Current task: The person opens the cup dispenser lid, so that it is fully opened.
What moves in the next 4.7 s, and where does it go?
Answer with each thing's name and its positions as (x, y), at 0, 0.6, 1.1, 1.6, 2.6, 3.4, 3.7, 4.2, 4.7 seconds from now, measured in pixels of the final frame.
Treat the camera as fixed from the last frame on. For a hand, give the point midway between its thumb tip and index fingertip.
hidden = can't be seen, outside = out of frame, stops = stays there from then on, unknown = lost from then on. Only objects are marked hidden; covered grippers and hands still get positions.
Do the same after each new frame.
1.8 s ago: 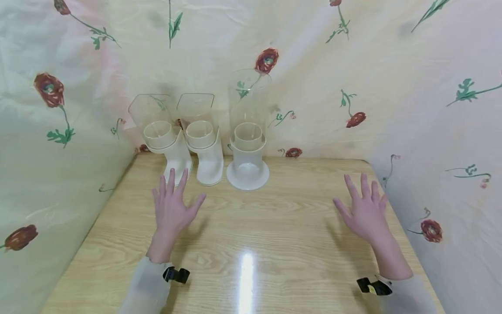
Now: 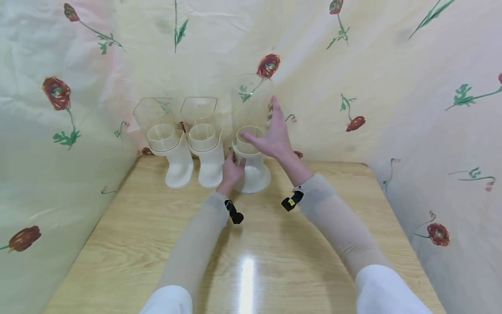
white round-based cup dispenser stand: (251, 160) (252, 161) (251, 170) (252, 179) (255, 210) (259, 224) (258, 226) stops
clear cylindrical dispenser lid: (251, 110) (253, 111) (253, 112) (252, 122) (258, 149) (264, 169) (263, 172) (262, 174) (259, 173)
left hand: (248, 152) (249, 150) (251, 160) (253, 171) (257, 199) (260, 221) stops
right hand: (265, 114) (265, 110) (267, 113) (267, 120) (275, 146) (280, 167) (279, 171) (278, 171) (291, 141)

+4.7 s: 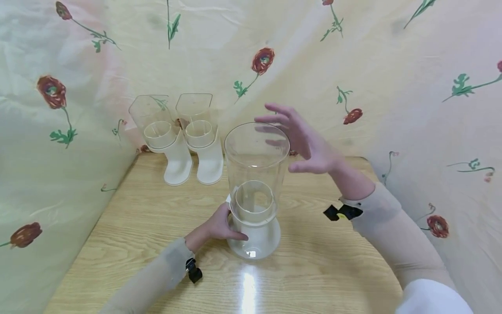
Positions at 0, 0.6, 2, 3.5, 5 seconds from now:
clear cylindrical dispenser lid: (256, 168) (256, 168) (257, 164) (264, 159) (264, 159)
left hand: (257, 220) (258, 213) (259, 209) stops
right hand: (283, 135) (256, 155) (259, 153) (269, 147) (269, 148)

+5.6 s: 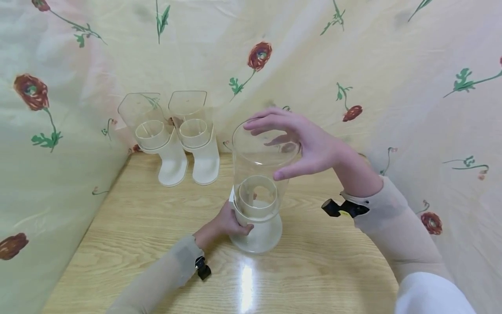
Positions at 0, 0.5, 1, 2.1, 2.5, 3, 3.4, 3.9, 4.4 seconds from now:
right hand: (268, 153) (274, 153) (264, 155) (267, 153) (256, 153) (269, 151) (268, 151) (263, 151) (272, 140)

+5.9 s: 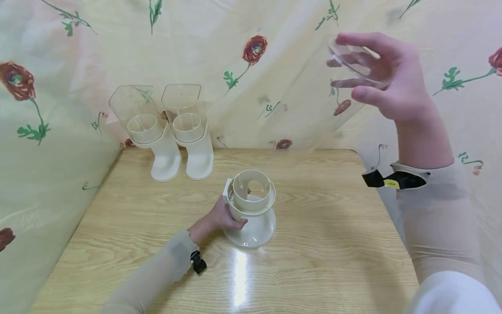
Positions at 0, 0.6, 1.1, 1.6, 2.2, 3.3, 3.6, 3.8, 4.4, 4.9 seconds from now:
clear cylindrical dispenser lid: (333, 96) (363, 95) (364, 106) (354, 115) (351, 129) (347, 143) (347, 144) stops
right hand: (352, 68) (385, 65) (380, 78) (371, 87) (367, 98) (360, 116) (360, 118) (360, 118) (357, 122) (357, 124)

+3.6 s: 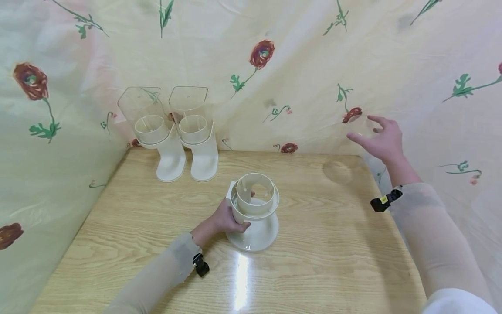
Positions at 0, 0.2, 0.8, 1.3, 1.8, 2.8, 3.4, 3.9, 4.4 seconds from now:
white round-based cup dispenser stand: (255, 213) (255, 213) (254, 213) (254, 213) (254, 214) (249, 213) (251, 183) (249, 162) (248, 149)
left hand: (257, 207) (257, 207) (257, 207) (257, 206) (255, 204) (252, 189) (255, 165) (244, 136) (241, 125)

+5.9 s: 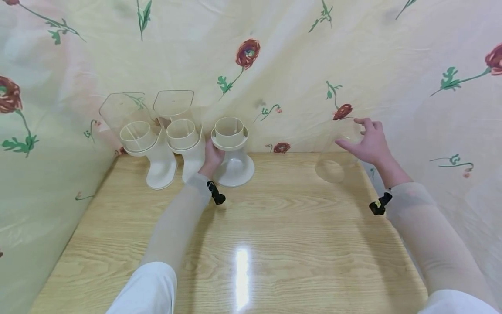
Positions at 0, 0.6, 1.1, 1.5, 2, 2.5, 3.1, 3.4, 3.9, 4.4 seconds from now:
right hand: (355, 129) (355, 129) (355, 129) (355, 129) (354, 129) (354, 129) (355, 129) (359, 122) (320, 78) (212, 80)

